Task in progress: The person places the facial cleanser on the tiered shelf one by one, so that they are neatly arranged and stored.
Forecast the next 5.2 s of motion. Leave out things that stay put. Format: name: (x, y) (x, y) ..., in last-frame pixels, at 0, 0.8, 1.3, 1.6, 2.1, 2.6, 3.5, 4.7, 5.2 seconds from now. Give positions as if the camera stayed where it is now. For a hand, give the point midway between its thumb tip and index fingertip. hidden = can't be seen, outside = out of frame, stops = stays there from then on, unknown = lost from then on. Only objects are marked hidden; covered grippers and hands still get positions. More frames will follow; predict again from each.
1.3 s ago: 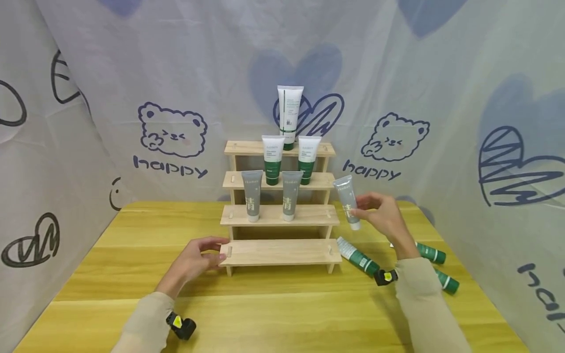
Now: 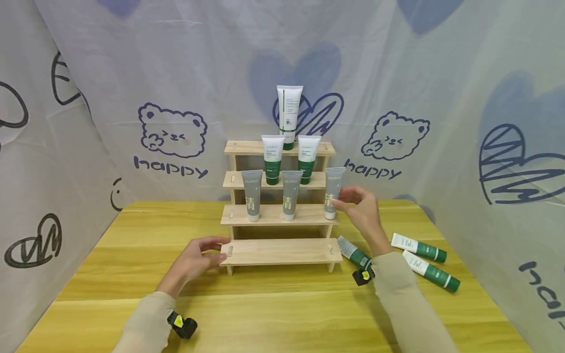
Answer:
right hand: (331, 196) (327, 197) (326, 198) (326, 199) (326, 199) (326, 198) (344, 217) (355, 244) (358, 247)

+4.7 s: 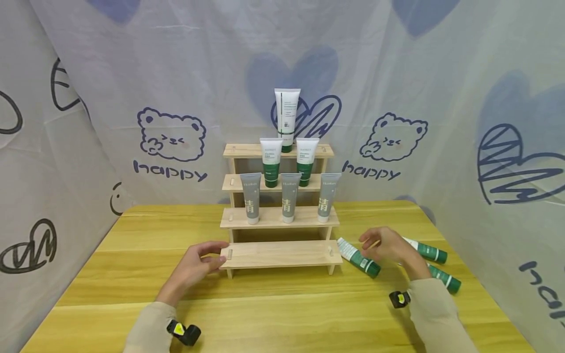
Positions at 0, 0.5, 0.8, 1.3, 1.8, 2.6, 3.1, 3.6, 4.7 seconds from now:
white and green cleanser tube: (358, 258) (358, 258) (358, 258) (357, 258) (357, 255) (363, 248) (361, 239) (364, 236) (345, 234)
right hand: (355, 245) (358, 249) (359, 251) (356, 256) (355, 254) (361, 245) (359, 238) (361, 236) (344, 234)

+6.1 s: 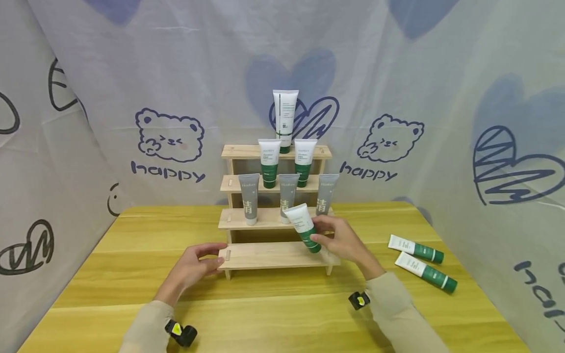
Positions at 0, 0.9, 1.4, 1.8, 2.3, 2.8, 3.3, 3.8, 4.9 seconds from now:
white and green cleanser tube: (305, 227) (292, 230) (286, 230) (279, 232) (271, 234) (263, 236) (256, 238) (254, 240) (253, 242)
right hand: (307, 228) (293, 229) (288, 229) (281, 231) (273, 233) (265, 235) (259, 237) (256, 238) (254, 239)

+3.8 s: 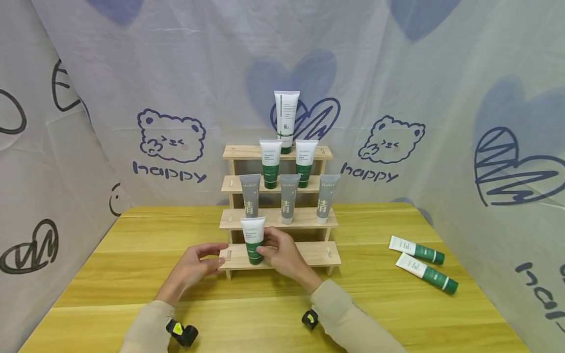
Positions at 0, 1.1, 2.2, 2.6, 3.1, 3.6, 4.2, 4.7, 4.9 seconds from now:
right hand: (257, 238) (255, 239) (255, 241) (255, 240) (258, 239) (288, 237) (344, 227) (380, 242) (397, 249)

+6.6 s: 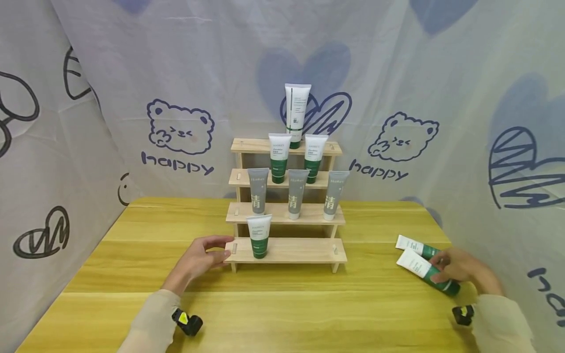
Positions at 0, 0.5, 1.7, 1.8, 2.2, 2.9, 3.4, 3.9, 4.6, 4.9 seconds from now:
white and green cleanser tube: (426, 271) (402, 247) (346, 235) (343, 235) (333, 235) (318, 228) (310, 229) (302, 232) (296, 233) (295, 235)
right hand: (421, 266) (397, 248) (342, 237) (340, 236) (330, 235) (316, 230) (308, 230) (301, 233) (295, 234) (295, 235)

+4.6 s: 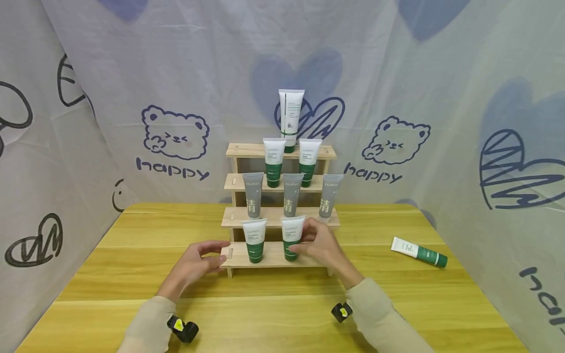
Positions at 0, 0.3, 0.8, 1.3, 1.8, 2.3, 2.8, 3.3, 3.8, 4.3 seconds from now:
right hand: (291, 238) (291, 239) (291, 241) (291, 240) (290, 240) (294, 239) (354, 225) (402, 232) (412, 240) (415, 243)

